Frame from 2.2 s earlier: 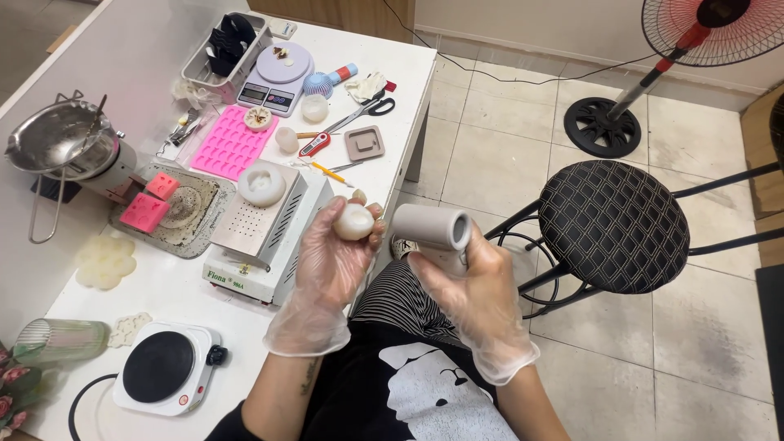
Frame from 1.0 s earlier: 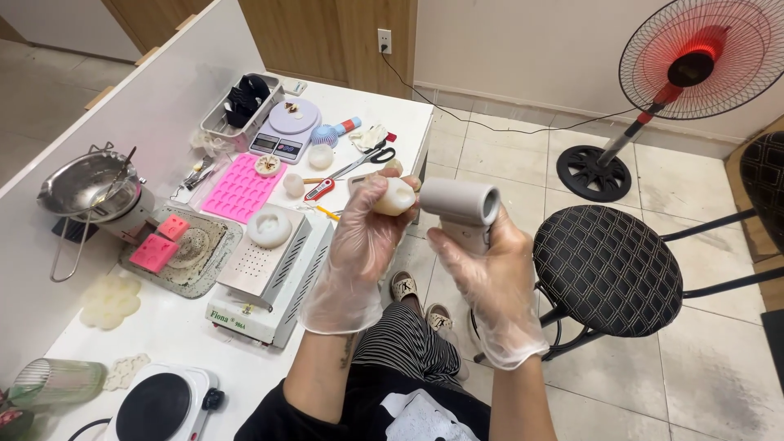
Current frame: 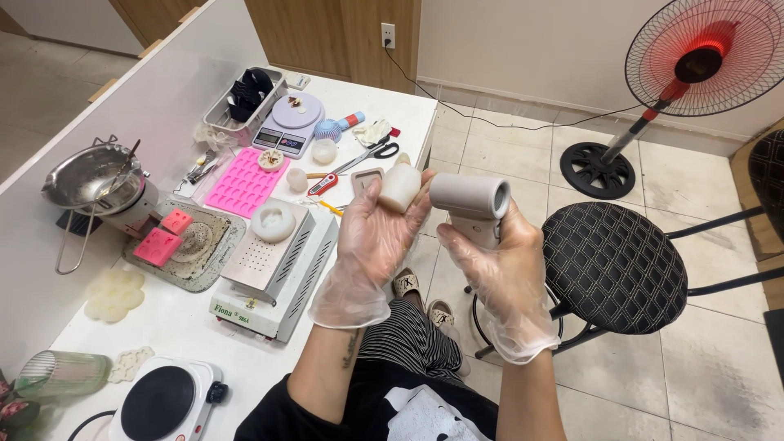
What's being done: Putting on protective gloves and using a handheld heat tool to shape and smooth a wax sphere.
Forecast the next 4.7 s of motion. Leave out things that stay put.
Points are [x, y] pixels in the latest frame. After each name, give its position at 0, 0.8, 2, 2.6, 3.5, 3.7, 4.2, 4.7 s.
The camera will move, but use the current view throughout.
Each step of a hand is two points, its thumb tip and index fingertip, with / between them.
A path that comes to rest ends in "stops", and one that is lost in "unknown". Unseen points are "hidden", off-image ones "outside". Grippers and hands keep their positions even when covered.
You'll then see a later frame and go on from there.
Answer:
white rounded wax candle: [399, 189] [405, 198] [412, 212] [373, 213] [221, 224] [218, 214] [183, 205] [246, 193]
grey handheld heat gun: [470, 206] [465, 212] [468, 216] [454, 189] [335, 211] [337, 209] [333, 203] [322, 185]
left hand: [374, 177]/[403, 169] [393, 186]/[399, 168] [442, 212]/[431, 191] [400, 212]/[386, 197] [242, 211]/[235, 205] [239, 205]/[230, 198] [206, 192]/[197, 191] [264, 189]/[257, 184]
right hand: [431, 234]/[460, 208] [433, 239]/[457, 211] [435, 245]/[462, 217] [420, 221]/[442, 202] [314, 250]/[334, 222] [318, 247]/[334, 222] [314, 235]/[331, 219] [313, 209]/[317, 198]

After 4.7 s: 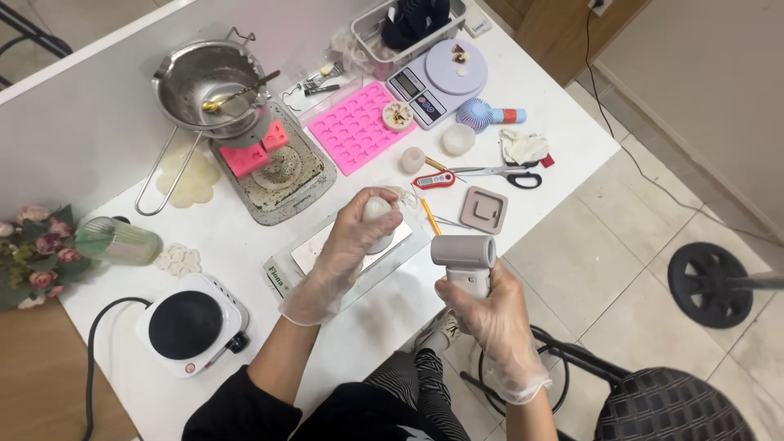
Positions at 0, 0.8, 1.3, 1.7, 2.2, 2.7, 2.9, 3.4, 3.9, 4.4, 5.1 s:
white rounded wax candle: [377, 212] [235, 56] outside outside [171, 12] [168, 15] [175, 19] [179, 23] [181, 26] [190, 30] [182, 24]
grey handheld heat gun: [464, 261] [448, 164] [406, 114] [380, 74] outside outside outside outside outside outside outside
left hand: [399, 222]/[394, 205] [249, 40]/[247, 21] outside [174, 5]/outside [209, 28]/outside [208, 25]/outside [212, 31]/outside [215, 38]/outside [216, 39]/outside [218, 49]/outside [218, 40]/outside
right hand: [441, 290]/[447, 265] [436, 196]/[428, 177] [394, 144]/[393, 135] [366, 104]/[370, 100] [276, 44]/[290, 28] [211, 21]/outside [208, 18]/outside [208, 8]/outside [207, 11]/outside [226, 4]/outside [236, 10]/outside

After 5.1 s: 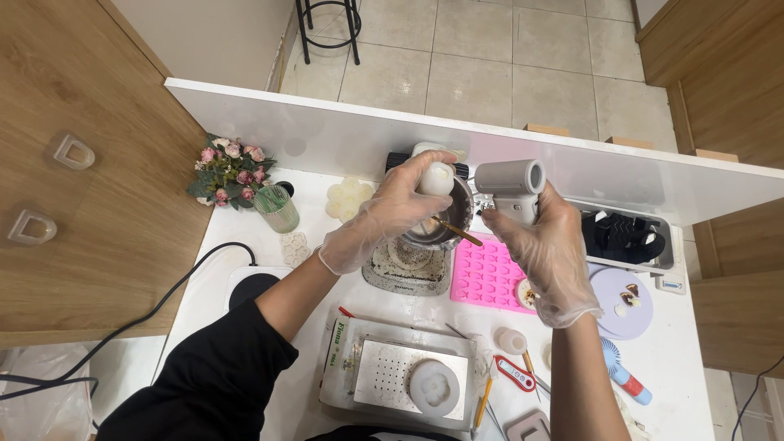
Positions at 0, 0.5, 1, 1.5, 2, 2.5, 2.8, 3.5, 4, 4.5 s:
white rounded wax candle: [436, 179] [432, 177] [414, 181] [422, 187] [420, 179] [422, 183] [422, 199] [428, 207] stops
grey handheld heat gun: [511, 187] [530, 204] [577, 289] [562, 302] [564, 302] [564, 299] [551, 283] [495, 213] [489, 206] [507, 213]
left hand: [450, 205]/[456, 162] [451, 206]/[453, 159] [432, 204]/[431, 159] [440, 211]/[438, 164] [436, 191]/[432, 151] [438, 205]/[433, 160] [437, 229]/[440, 176] [440, 235]/[449, 188] [445, 235]/[452, 187] [439, 240]/[448, 170]
right hand: [480, 219]/[500, 198] [493, 228]/[515, 218] [543, 292]/[556, 288] [527, 310]/[538, 308] [531, 311]/[543, 309] [531, 305]/[542, 303] [516, 296]/[533, 290] [471, 246]/[491, 213] [472, 243]/[491, 214] [480, 249]/[500, 218]

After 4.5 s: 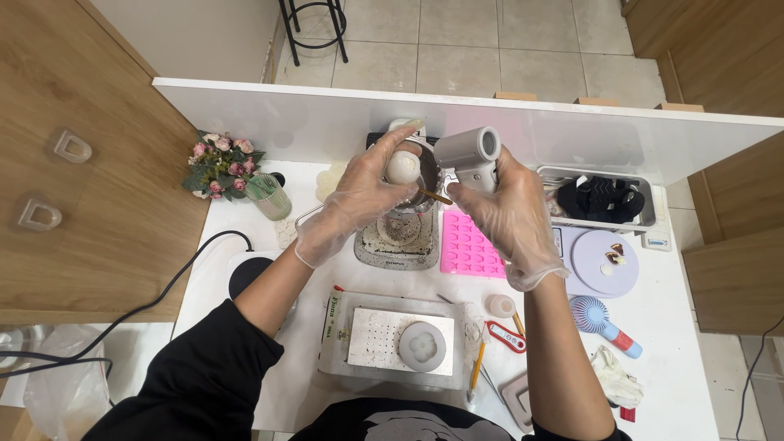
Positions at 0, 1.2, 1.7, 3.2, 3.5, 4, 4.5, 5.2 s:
white rounded wax candle: [403, 168] [393, 163] [389, 160] [375, 180] [358, 276] [373, 309] [373, 310] [367, 314]
grey handheld heat gun: [470, 157] [469, 174] [458, 170] [458, 226] [471, 293] [447, 324] [431, 322] [415, 317]
left hand: [414, 195]/[416, 125] [405, 181]/[410, 139] [400, 183]/[408, 137] [397, 208]/[389, 156] [378, 299]/[372, 256] [391, 323]/[380, 282] [385, 327]/[377, 282] [262, 289]/[310, 263]
right hand: [447, 193]/[465, 164] [443, 202]/[460, 185] [436, 199]/[451, 177] [431, 240]/[438, 237] [441, 310]/[454, 302] [420, 347]/[437, 334] [405, 350]/[422, 334] [391, 345]/[408, 328]

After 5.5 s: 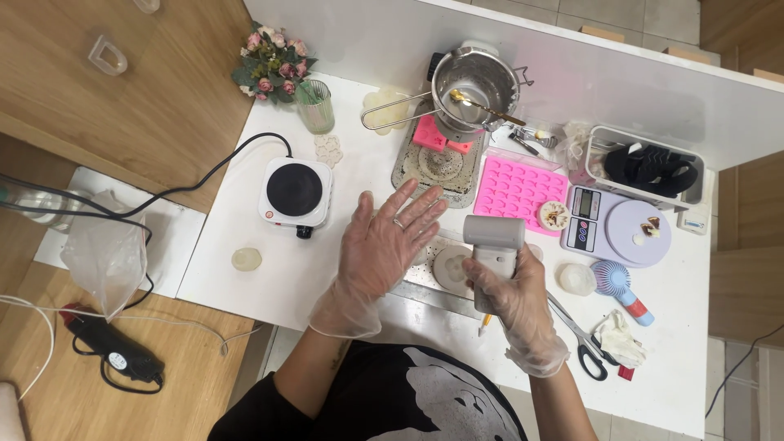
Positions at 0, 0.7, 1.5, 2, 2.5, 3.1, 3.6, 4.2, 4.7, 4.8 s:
grey handheld heat gun: [494, 244] [507, 245] [468, 256] [491, 262] [480, 268] [471, 271] stops
left hand: [363, 192]/[412, 178] [370, 184]/[421, 179] [396, 249]/[404, 236] [392, 266]/[392, 241] [402, 268]/[403, 233] [406, 264]/[410, 228] [409, 263]/[419, 234] [422, 272]/[415, 242] [409, 266]/[427, 239] [411, 265]/[427, 243]
right hand: [457, 265]/[477, 254] [469, 266]/[490, 256] [445, 278]/[464, 261] [467, 280]/[484, 268] [457, 285]/[476, 271] [449, 288]/[467, 277] [446, 290]/[466, 279] [450, 285]/[469, 278] [449, 287]/[470, 271] [449, 287]/[470, 271]

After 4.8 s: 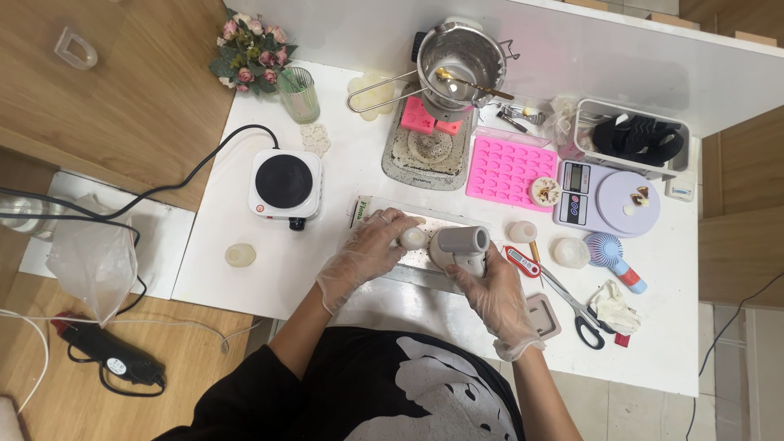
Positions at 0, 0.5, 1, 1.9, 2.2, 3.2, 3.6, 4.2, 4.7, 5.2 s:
grey handheld heat gun: [464, 246] [462, 245] [459, 245] [467, 260] [479, 256] [464, 278] [461, 285] [442, 278] [455, 288] [473, 289]
left hand: [403, 251]/[418, 227] [408, 250]/[411, 215] [406, 247]/[413, 221] [367, 293]/[355, 260] [371, 308]/[364, 294] [361, 238]/[373, 213] [354, 245]/[357, 200] [373, 285]/[380, 280] [404, 264]/[413, 222] [420, 261]/[440, 232]
right hand: [442, 269]/[462, 252] [439, 269]/[460, 253] [435, 266]/[455, 250] [449, 282]/[464, 258] [462, 283]/[476, 264] [439, 292]/[463, 289] [435, 302]/[458, 293] [414, 300]/[438, 278] [425, 307]/[449, 289] [442, 308]/[466, 295]

